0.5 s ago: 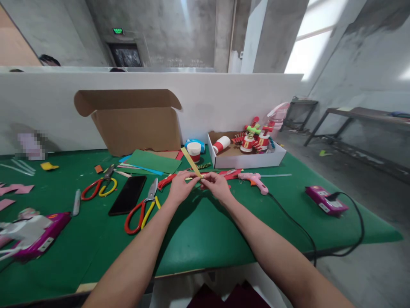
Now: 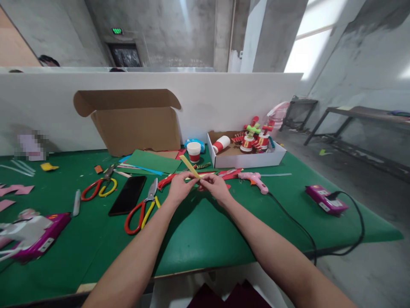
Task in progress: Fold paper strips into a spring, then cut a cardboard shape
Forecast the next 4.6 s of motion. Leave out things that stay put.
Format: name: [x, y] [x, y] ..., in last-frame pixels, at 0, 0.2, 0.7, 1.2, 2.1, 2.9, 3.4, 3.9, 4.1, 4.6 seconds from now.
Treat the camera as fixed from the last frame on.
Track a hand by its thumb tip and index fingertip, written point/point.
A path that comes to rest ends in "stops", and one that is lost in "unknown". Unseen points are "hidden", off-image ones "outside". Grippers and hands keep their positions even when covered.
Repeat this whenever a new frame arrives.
joined yellow and green paper strips: [198, 175] [200, 176] [204, 182] [209, 177] [200, 175] stops
left hand: [198, 178]/[198, 180] [198, 178]/[201, 179] [197, 180]/[204, 178] [192, 174]/[196, 168] [202, 177]/[200, 176] [202, 176]/[199, 178] [201, 176]/[197, 178] [201, 176]/[198, 180] [202, 176]/[197, 180] [203, 178]/[201, 176]
right hand: [198, 181]/[201, 182] [199, 180]/[201, 181] [202, 174]/[203, 179] [208, 170]/[211, 172] [201, 178]/[204, 178] stops

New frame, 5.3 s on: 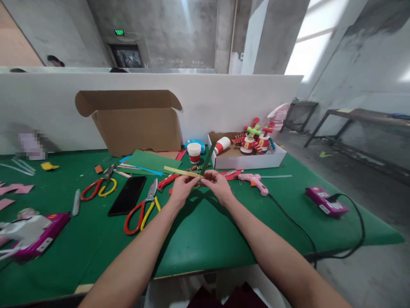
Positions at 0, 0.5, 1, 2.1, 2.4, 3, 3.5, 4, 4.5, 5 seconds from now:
left hand: [202, 177]/[200, 177] [204, 179]/[201, 179] [203, 179]/[199, 180] [199, 175]/[196, 177] [187, 168]/[184, 169] [189, 170]/[186, 170] [203, 179]/[200, 180] stops
right hand: [201, 179]/[203, 175] [200, 179]/[204, 178] [199, 179]/[204, 180] [199, 180]/[201, 180] [199, 181]/[203, 183] [202, 177]/[207, 179] [200, 179]/[203, 181] [205, 173]/[207, 178] [223, 161]/[221, 164] [203, 172]/[206, 180]

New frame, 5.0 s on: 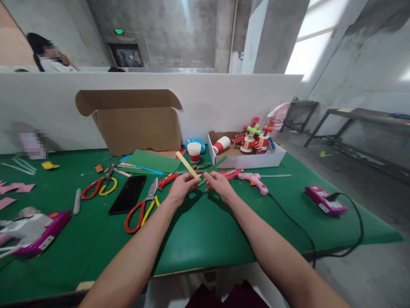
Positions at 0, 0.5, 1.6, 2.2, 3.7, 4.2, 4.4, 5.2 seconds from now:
right hand: [203, 171]/[206, 180] [211, 166]/[214, 178] [199, 181]/[202, 179] [199, 181]/[201, 178] [200, 178]/[200, 177] [202, 176]/[203, 178] [196, 175]/[198, 176] [200, 177]/[201, 179]

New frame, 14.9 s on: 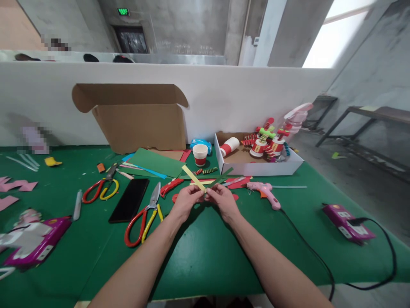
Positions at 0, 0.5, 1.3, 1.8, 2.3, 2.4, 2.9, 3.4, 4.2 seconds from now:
left hand: [209, 191]/[206, 190] [208, 190]/[205, 187] [179, 171]/[178, 172] [209, 190]/[207, 190] stops

